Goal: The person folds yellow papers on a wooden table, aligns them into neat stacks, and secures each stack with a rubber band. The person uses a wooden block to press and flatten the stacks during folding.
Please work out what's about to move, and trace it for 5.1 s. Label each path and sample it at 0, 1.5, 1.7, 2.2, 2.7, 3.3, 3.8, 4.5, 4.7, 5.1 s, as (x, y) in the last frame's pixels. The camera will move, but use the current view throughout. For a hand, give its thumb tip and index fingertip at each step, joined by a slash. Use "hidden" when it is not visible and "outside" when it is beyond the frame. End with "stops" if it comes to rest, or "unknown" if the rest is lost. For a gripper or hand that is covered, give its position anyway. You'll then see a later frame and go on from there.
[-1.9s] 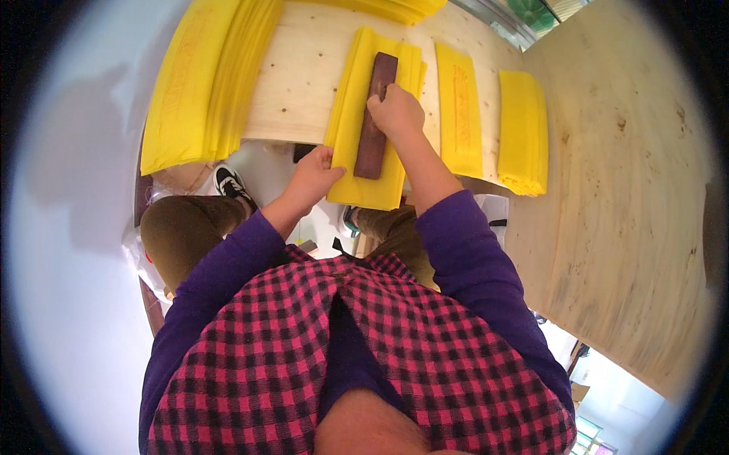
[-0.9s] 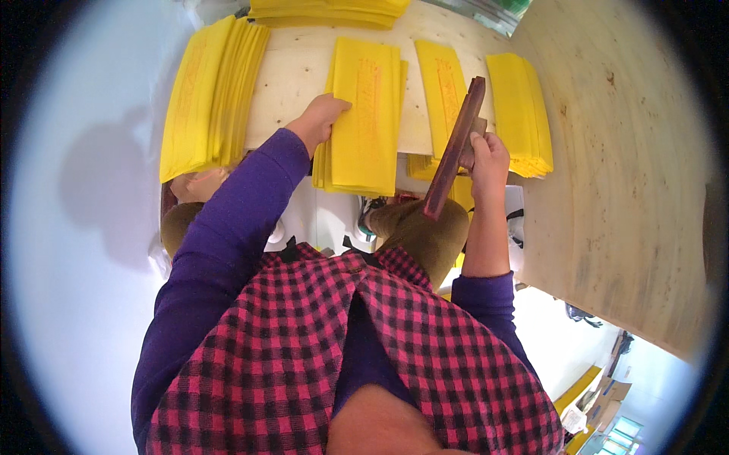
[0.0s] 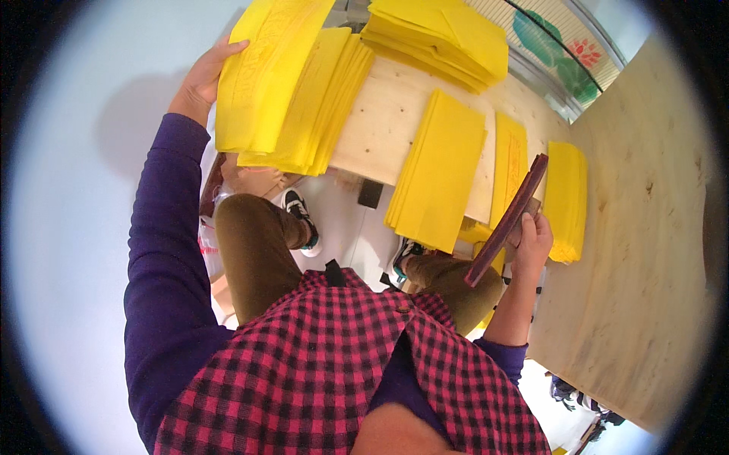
dark red wooden stamp block: (509, 221) (517, 220) (517, 224) (518, 228) (565, 236) (448, 298) (426, 276) (421, 274) (425, 272) (466, 297)
thin folded yellow paper bundle: (264, 63) (296, 92) stops
medium stack of folded yellow papers: (439, 171) (453, 180) (452, 180) (465, 183) (459, 182) (450, 186) (434, 175) (431, 173) (441, 179) (467, 182)
left hand: (249, 41)/(263, 32) (398, 198)/(395, 187) (401, 191)/(394, 180) (410, 182)/(410, 178) (397, 192)/(400, 193) (376, 172)/(380, 176) (368, 176)/(369, 179) (369, 178)/(371, 183) (371, 182)/(374, 187) (389, 196)/(397, 202)
right hand: (527, 212)/(525, 220) (535, 213)/(530, 213) (536, 216)/(531, 217) (537, 221)/(531, 224) (580, 237)/(575, 234) (449, 299)/(454, 301) (427, 279)/(426, 281) (425, 281)/(420, 284) (423, 282)/(422, 285) (460, 300)/(467, 304)

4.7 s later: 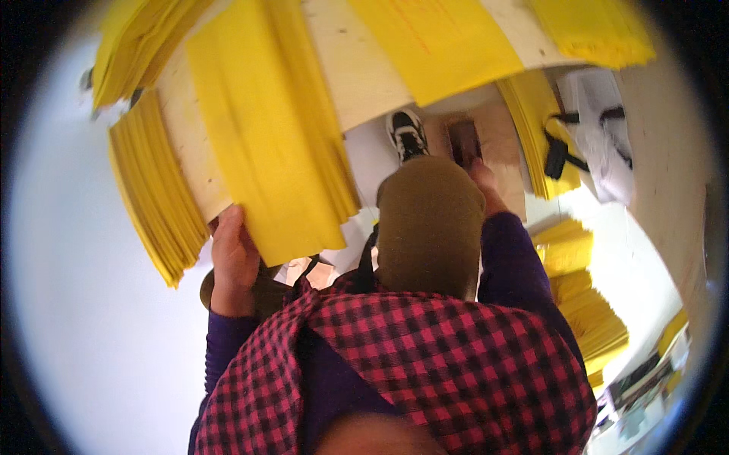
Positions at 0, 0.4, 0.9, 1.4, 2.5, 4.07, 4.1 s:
dark red wooden stamp block: (466, 150) (507, 200) (116, 314) (198, 181) (217, 143) (469, 164) (468, 162)
medium stack of folded yellow papers: (269, 131) (258, 134) (267, 121) (278, 119) (277, 117) (266, 132) (265, 132)
left hand: (232, 210)/(252, 195) (257, 205)/(276, 193) (281, 198)/(290, 182) (291, 192)/(298, 177) (290, 192)/(299, 177) (245, 216)/(252, 202) (244, 216)/(251, 203)
right hand: (470, 164)/(474, 165) (512, 184)/(526, 184) outside (228, 96)/(255, 66) (252, 49)/(281, 43) (469, 160)/(471, 160) (468, 159)/(471, 160)

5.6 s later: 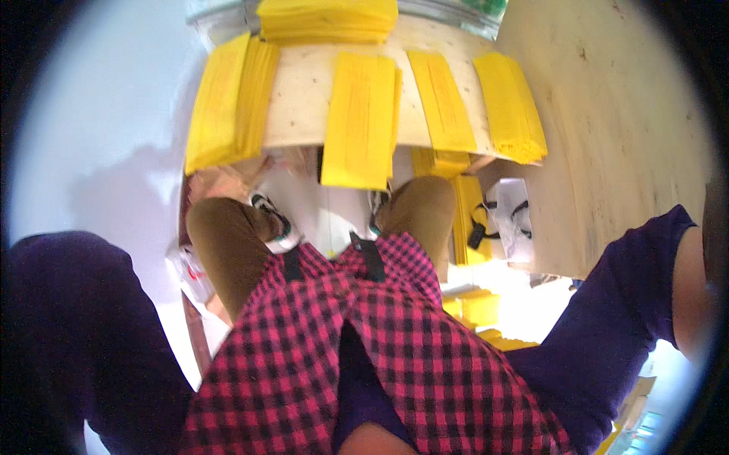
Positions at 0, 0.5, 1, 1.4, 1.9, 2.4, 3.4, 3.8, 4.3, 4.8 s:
small stack of stamped yellow papers: (441, 100) (441, 100) (441, 100) (441, 100) (441, 101) (441, 104) (447, 120) (428, 152) (416, 171) (417, 124)

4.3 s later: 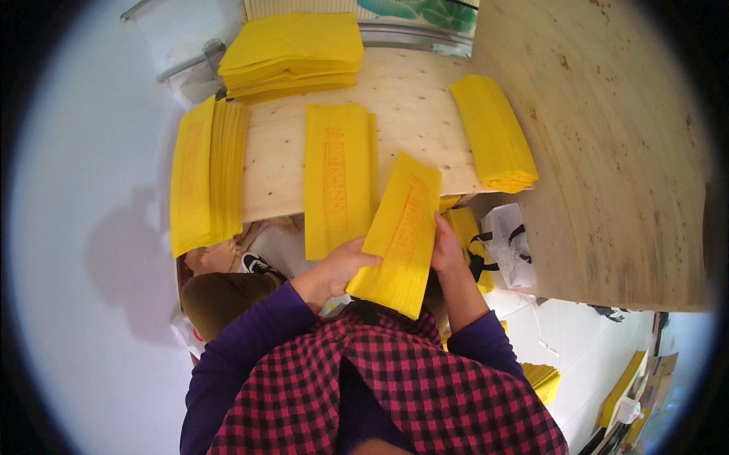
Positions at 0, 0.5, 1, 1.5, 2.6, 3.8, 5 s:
medium stack of folded yellow papers: (338, 179) (338, 179) (338, 179) (338, 179) (347, 176) (425, 150) (354, 130)
small stack of stamped yellow papers: (400, 233) (356, 207) (156, 187) (175, 187) (197, 177) (198, 178) hidden
left hand: (382, 261)/(391, 243) (351, 262)/(362, 237) (162, 235)/(156, 206) (174, 216)/(175, 202) (172, 187)/(187, 188) (178, 181)/(195, 183) (182, 164)/(201, 164)
right hand: (434, 213)/(416, 208) (446, 168)/(431, 152) (195, 104)/(189, 99) (202, 132)/(202, 133) (375, 203)/(371, 211) (458, 170)/(463, 172) (216, 135)/(223, 149)

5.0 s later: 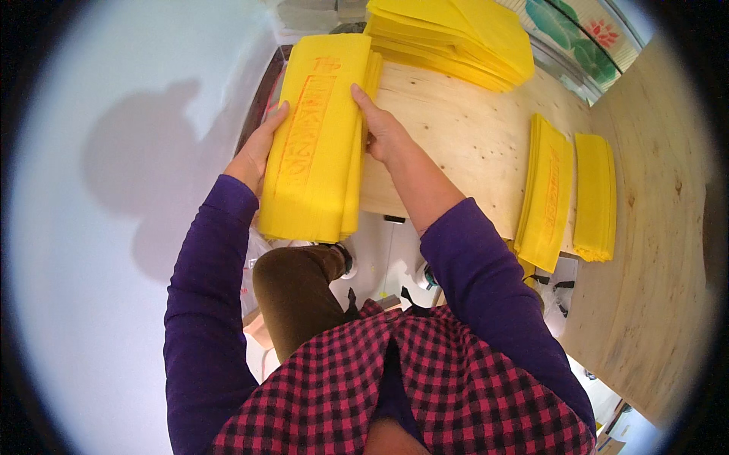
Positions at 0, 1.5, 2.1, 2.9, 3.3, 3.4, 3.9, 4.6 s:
thick stack of stamped yellow papers: (319, 136) (497, 196) (516, 76) (525, 93) (549, 113) (528, 115) (523, 133) (516, 124)
left hand: (287, 105)/(311, 112) (389, 38)/(394, 38) (408, 100)/(408, 47) (462, 130)/(417, 46) (508, 152)/(442, 36) (497, 159)/(429, 38) (493, 175)/(442, 57) (485, 162)/(432, 55)
right hand: (351, 86)/(344, 103) (476, 81)/(463, 56) (516, 122)/(482, 62) (528, 98)/(490, 61) (518, 106)/(495, 75) (517, 108)/(496, 77) (509, 116)/(498, 84) (507, 136)/(507, 98)

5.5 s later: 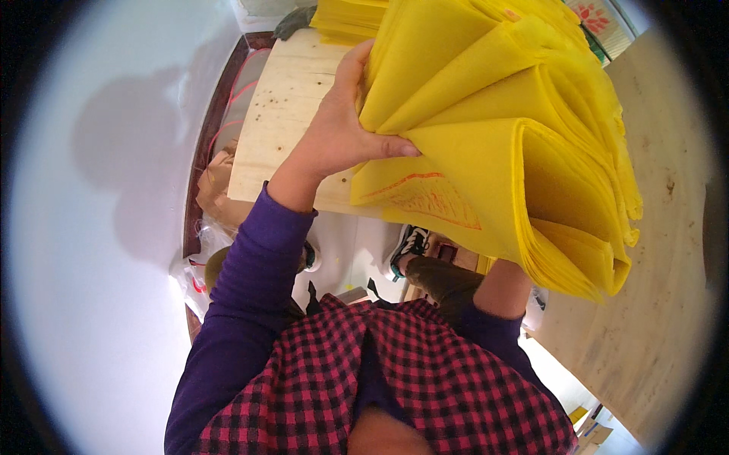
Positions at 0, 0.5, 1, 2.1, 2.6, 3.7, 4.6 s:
thick stack of stamped yellow papers: (490, 136) (465, 103) (471, 118) (444, 76) (464, 87) (391, 167) (363, 174)
left hand: (419, 155)/(378, 47) (412, 139)/(373, 42) (412, 130)/(372, 47) (403, 125)/(378, 41) (409, 124)/(388, 41) (367, 98)/(380, 105) (324, 133)/(342, 134)
right hand: (444, 171)/(483, 108) (461, 186)/(503, 116) (422, 202)/(489, 157) (435, 131)/(445, 93) (443, 105)/(453, 78) (434, 128)/(418, 133) (421, 164)/(411, 161)

